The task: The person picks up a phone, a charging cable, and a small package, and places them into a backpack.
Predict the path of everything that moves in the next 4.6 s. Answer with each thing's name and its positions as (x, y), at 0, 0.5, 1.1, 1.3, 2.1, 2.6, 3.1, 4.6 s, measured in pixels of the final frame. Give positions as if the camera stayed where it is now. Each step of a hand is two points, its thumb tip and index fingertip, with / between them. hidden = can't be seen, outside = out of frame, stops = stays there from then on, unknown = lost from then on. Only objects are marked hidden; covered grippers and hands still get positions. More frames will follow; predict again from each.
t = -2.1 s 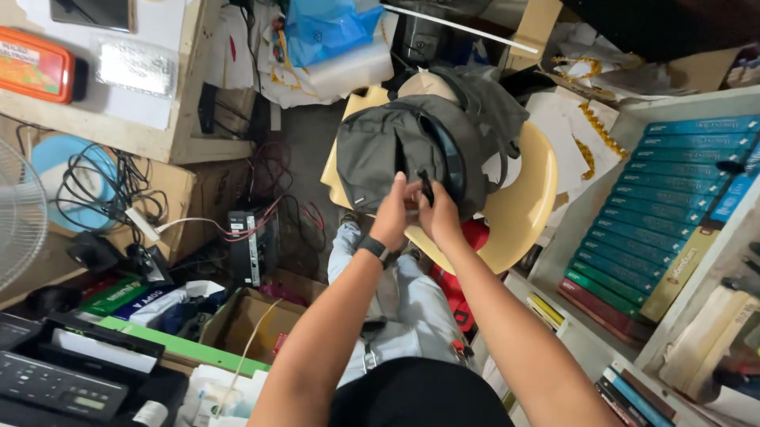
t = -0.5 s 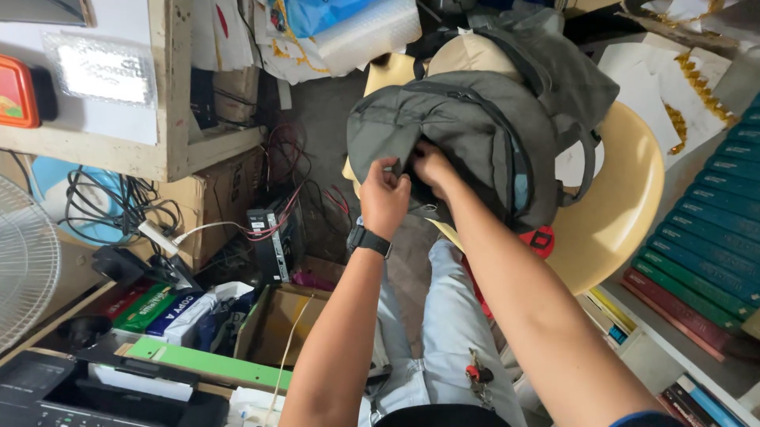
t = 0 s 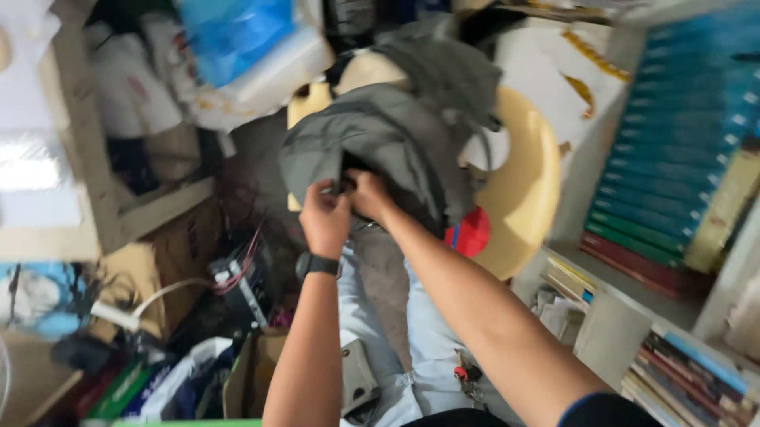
gray backpack: (374, 154) (364, 159) (371, 151) (397, 147) (380, 123) (362, 124) stops
flat black case: hidden hidden hidden hidden outside outside outside (294, 317)
left hand: (341, 199)/(329, 183) (336, 201)/(327, 187) (345, 202)/(335, 190) (361, 194)/(344, 183) (308, 338)/(299, 328) outside/(308, 422) outside (352, 305)/(333, 291)
right hand: (345, 187)/(341, 176) (351, 170)/(351, 168) (357, 170)/(363, 174) (349, 171)/(354, 174) (368, 175)/(370, 154) (303, 337)/(294, 335) (269, 375)/(263, 367) (306, 300)/(256, 247)

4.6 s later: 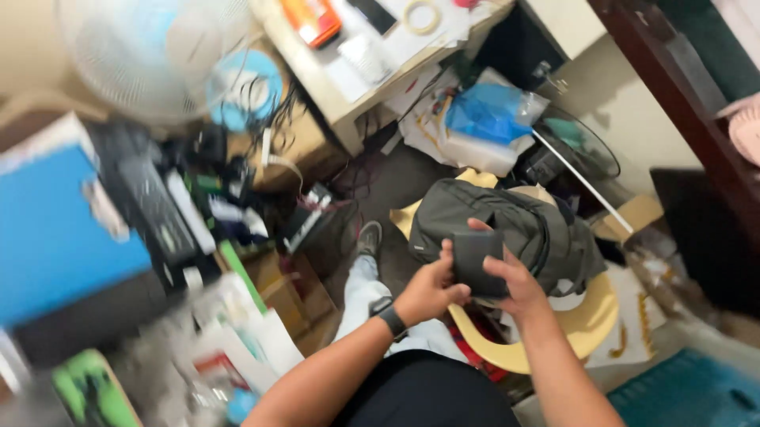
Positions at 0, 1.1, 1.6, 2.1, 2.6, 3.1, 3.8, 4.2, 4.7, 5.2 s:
gray backpack: (505, 235) (481, 244) (475, 244) (461, 243) (461, 252) (471, 262) (473, 257) (489, 251) (500, 252) (500, 252)
left hand: (473, 291)/(470, 276) (484, 278)/(483, 274) (478, 266)/(471, 259) (483, 314)/(473, 304) (513, 277)/(504, 255) (441, 218)/(441, 216) (455, 242)/(454, 231) (492, 268)/(489, 267) (383, 159)/(385, 161) (312, 52)/(309, 63)

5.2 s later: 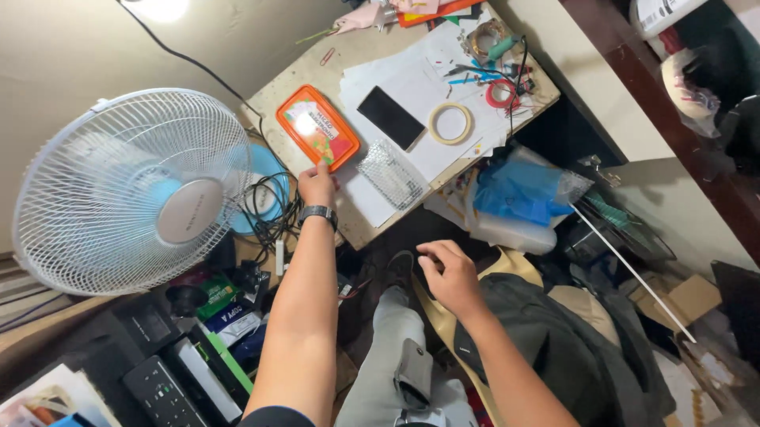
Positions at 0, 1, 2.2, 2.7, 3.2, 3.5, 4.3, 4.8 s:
gray backpack: (540, 344) (540, 344) (551, 344) (522, 329) (534, 352) (513, 328) (551, 357) (540, 346)
orange-lidded plastic box: (317, 128) (513, 287) outside outside (620, 417) (535, 370) (549, 360) hidden
left hand: (327, 160)/(323, 167) (481, 322)/(473, 328) (591, 423)/(601, 411) (529, 381)/(558, 385) (518, 383)/(510, 377) (493, 376)/(487, 374) (531, 384)/(525, 386) (564, 393)/(555, 398)
right hand: (422, 258)/(417, 248) (505, 300)/(515, 282) outside outside (578, 408)/(612, 413) (505, 361)/(526, 354) (546, 354)/(559, 351) (553, 365)/(548, 355)

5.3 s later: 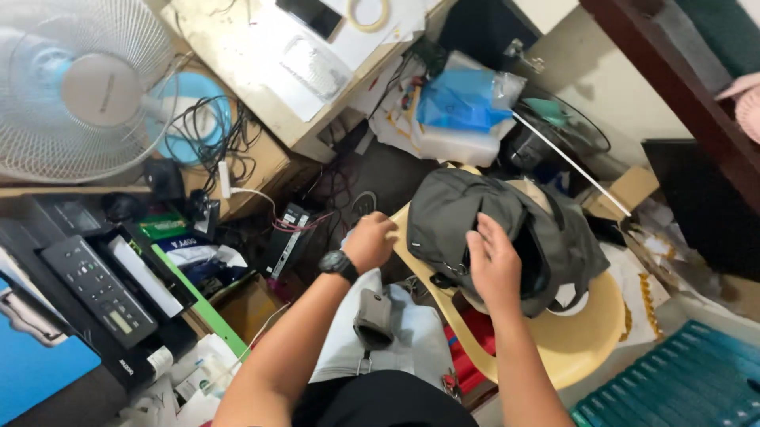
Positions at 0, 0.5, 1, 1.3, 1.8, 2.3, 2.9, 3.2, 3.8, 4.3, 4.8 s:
bubble-wrapped package: (313, 68) (313, 68) (309, 60) (305, 68) (305, 91) (417, 169) (531, 309) (568, 347) (527, 279) (486, 263) (503, 250)
left hand: (396, 239)/(396, 231) (350, 187)/(351, 179) (309, 91)/(297, 94) (295, 70)/(292, 89) (298, 79)/(305, 91) (415, 166)/(417, 174) (532, 298)/(496, 290) (497, 306)/(513, 301) (433, 241)/(426, 240) (461, 253)/(450, 249) (463, 258)/(453, 255)
right hand: (471, 232)/(481, 215) (359, 165)/(361, 155) (328, 68)/(336, 51) (316, 78)/(328, 62) (314, 100)/(325, 85) (422, 192)/(439, 169) (537, 340)/(551, 325) (569, 366)/(582, 356) (530, 297)/(548, 286) (487, 277)/(500, 267) (507, 263)/(518, 260)

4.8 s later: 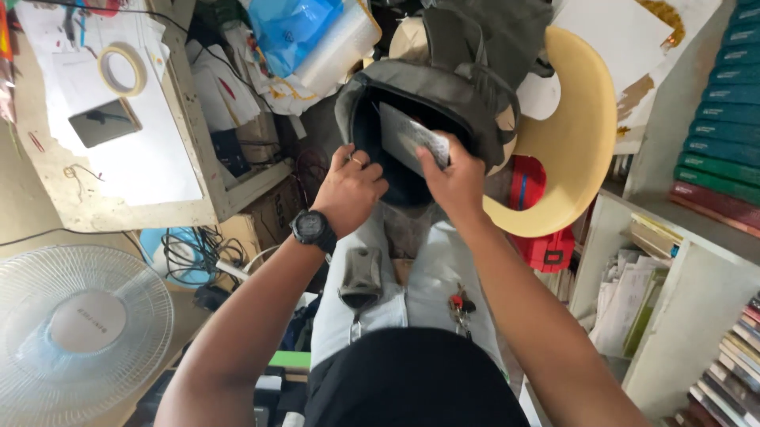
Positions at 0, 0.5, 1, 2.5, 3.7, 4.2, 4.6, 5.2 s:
gray backpack: (418, 128) (413, 127) (412, 127) (411, 132) (416, 136) (413, 134) (404, 143) (389, 157)
bubble-wrapped package: (412, 140) (375, 144) (366, 124) hidden hidden hidden hidden hidden
left hand: (386, 185)/(377, 191) (378, 185)/(372, 192) (378, 188)/(373, 194) (365, 192)/(361, 201) (371, 196)/(369, 202) (373, 195)/(367, 204) (369, 211)/(362, 217) (349, 207)/(344, 220)
right hand: (421, 152)/(430, 137) (371, 150)/(374, 133) (360, 135)/(367, 122) (430, 172)/(436, 151) (422, 187)/(423, 181) (400, 191)/(404, 184) (406, 175)/(405, 166) (350, 155)/(347, 148)

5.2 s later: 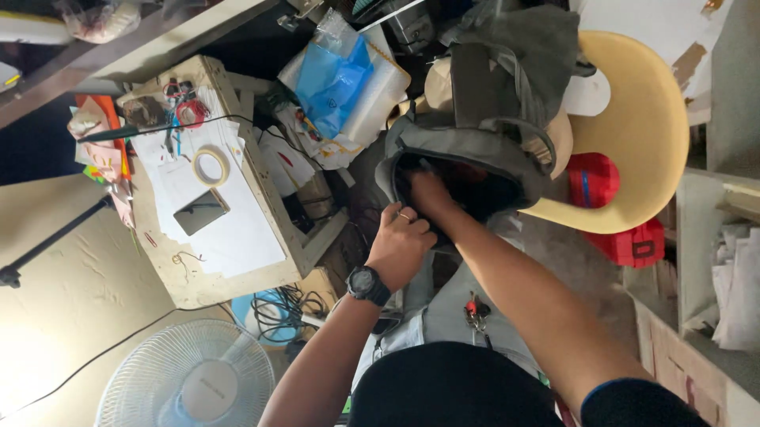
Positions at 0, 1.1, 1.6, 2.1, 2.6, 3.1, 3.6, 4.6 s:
gray backpack: (457, 178) (452, 179) (457, 162) (473, 151) (476, 159) (481, 160) (479, 157) (481, 149)
left hand: (430, 232)/(428, 245) (430, 240)/(427, 247) (443, 209)/(451, 208) (397, 128)/(388, 122) (416, 138)/(410, 136) (444, 132)/(443, 136) (449, 131)/(441, 134) (458, 140)/(449, 151)
right hand: (412, 186)/(406, 181) (410, 188)/(415, 176) (415, 173)/(416, 172) (537, 215)/(540, 207) (516, 193)/(503, 192) (496, 209)/(495, 208) (503, 203)/(506, 198) (486, 186)/(491, 183)

